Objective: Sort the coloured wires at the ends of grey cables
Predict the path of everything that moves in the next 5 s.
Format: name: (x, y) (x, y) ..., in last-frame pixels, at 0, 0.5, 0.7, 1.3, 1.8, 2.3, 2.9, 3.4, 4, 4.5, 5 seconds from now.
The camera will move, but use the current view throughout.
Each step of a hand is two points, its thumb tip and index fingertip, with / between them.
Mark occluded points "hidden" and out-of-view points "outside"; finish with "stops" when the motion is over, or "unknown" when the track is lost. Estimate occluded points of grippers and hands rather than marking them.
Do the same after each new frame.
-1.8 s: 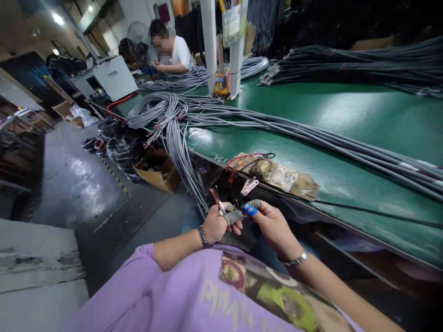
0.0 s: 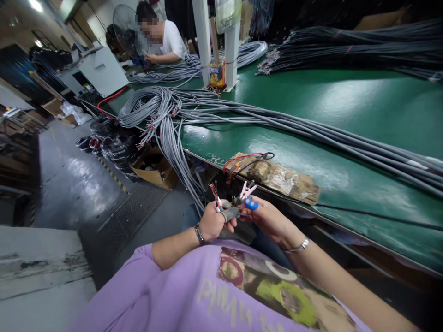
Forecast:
left hand: (240, 207)/(233, 216) (240, 209)/(234, 218) (237, 207)/(230, 216) (240, 202)/(232, 209) (239, 208)/(233, 216) (247, 219)/(238, 226) (244, 212)/(237, 222) (240, 210)/(235, 219) (243, 214)/(240, 222) (241, 207)/(235, 215) (244, 203)/(238, 211)
right hand: (244, 200)/(240, 203) (237, 202)/(240, 209) (242, 206)/(240, 208) (255, 180)/(243, 189) (257, 188)/(243, 200) (242, 208)/(246, 212) (249, 211)/(248, 212) (249, 207)/(245, 209) (245, 211)/(243, 213) (256, 188)/(246, 196) (257, 180)/(244, 192)

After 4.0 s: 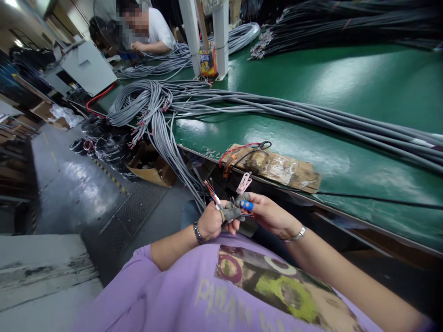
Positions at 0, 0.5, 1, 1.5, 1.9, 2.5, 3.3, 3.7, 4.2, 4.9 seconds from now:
left hand: (241, 209)/(239, 217) (239, 201)/(234, 210) (242, 197)/(236, 205) (238, 201)/(233, 210) (237, 195)/(233, 205) (238, 194)/(234, 204) (247, 210)/(239, 219) (235, 200)/(232, 210) (242, 212)/(238, 222) (236, 204)/(233, 214)
right hand: (243, 205)/(242, 207) (253, 180)/(243, 190) (253, 172)/(241, 185) (256, 172)/(239, 186) (251, 175)/(242, 183) (254, 173)/(242, 185) (237, 203)/(242, 206) (243, 200)/(241, 204) (234, 205)/(239, 208) (229, 200)/(234, 203)

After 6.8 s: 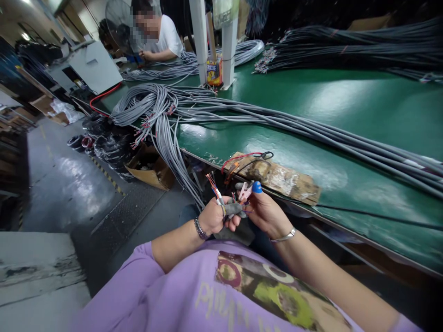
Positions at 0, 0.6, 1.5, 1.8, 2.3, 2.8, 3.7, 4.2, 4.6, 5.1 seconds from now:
grey cable bunch with coloured wire ends: (221, 201) (220, 201) (221, 206) (221, 206) (219, 210) (218, 205) (218, 212) (220, 213) (221, 215) (224, 216)
left hand: (243, 204)/(240, 212) (242, 205)/(239, 213) (242, 203)/(239, 213) (242, 204)/(240, 214) (240, 207)/(237, 217) (240, 202)/(238, 212) (238, 208)/(237, 220) (242, 214)/(238, 223) (243, 215)/(238, 227) (248, 219)/(240, 230)
right hand: (254, 181)/(239, 187) (256, 180)/(240, 187) (257, 184)/(241, 190) (256, 180)/(241, 188) (262, 180)/(241, 189) (252, 185)/(244, 190) (243, 207)/(244, 212) (239, 212)/(240, 211) (237, 212)/(240, 213) (235, 209)/(238, 212)

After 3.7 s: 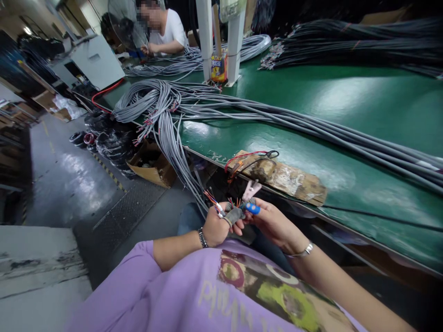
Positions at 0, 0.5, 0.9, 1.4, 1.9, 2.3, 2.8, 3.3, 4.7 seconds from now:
left hand: (242, 207)/(240, 220) (246, 214)/(241, 222) (246, 215)/(241, 226) (252, 219)/(243, 230) (236, 205)/(237, 216) (241, 204)/(240, 214) (251, 218)/(243, 225) (242, 211)/(241, 223) (243, 207)/(242, 219)
right hand: (247, 207)/(247, 211) (242, 211)/(243, 210) (241, 212)/(243, 213) (239, 208)/(241, 212) (256, 190)/(249, 195) (251, 192)/(244, 202) (239, 208)/(240, 210) (242, 207)/(243, 209) (261, 182)/(247, 195)

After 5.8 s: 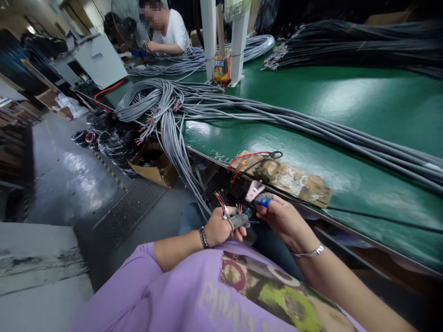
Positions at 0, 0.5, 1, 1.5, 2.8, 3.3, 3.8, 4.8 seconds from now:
grey cable bunch with coloured wire ends: (226, 212) (227, 211) (228, 212) (222, 206) (217, 207) (222, 203) (227, 202) (220, 203)
left hand: (248, 214)/(244, 226) (251, 215)/(244, 227) (253, 216)/(246, 224) (242, 207)/(240, 219) (236, 203)/(234, 213) (244, 199)/(242, 211) (249, 199)/(246, 210) (240, 197)/(239, 208)
right hand: (256, 201)/(262, 207) (245, 212)/(247, 214) (245, 210)/(246, 205) (246, 210)/(248, 203) (260, 197)/(261, 199) (260, 186)/(251, 194) (260, 186)/(254, 189) (263, 187)/(252, 194)

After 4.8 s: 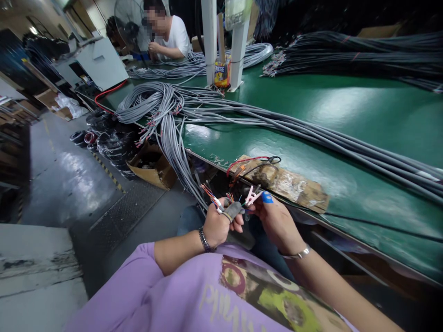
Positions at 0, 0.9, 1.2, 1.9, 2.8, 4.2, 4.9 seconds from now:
grey cable bunch with coloured wire ends: (219, 207) (219, 212) (224, 215) (222, 213) (217, 210) (219, 207) (226, 210)
left hand: (239, 202)/(238, 212) (238, 208)/(235, 219) (247, 218)/(241, 225) (242, 211)/(238, 221) (238, 207)/(237, 217) (242, 203)/(236, 210) (248, 209)/(240, 214)
right hand: (262, 192)/(251, 199) (252, 210)/(250, 214) (244, 212)/(249, 217) (243, 214)/(246, 216) (260, 194)/(251, 202) (258, 191)/(252, 198) (262, 184)/(248, 191)

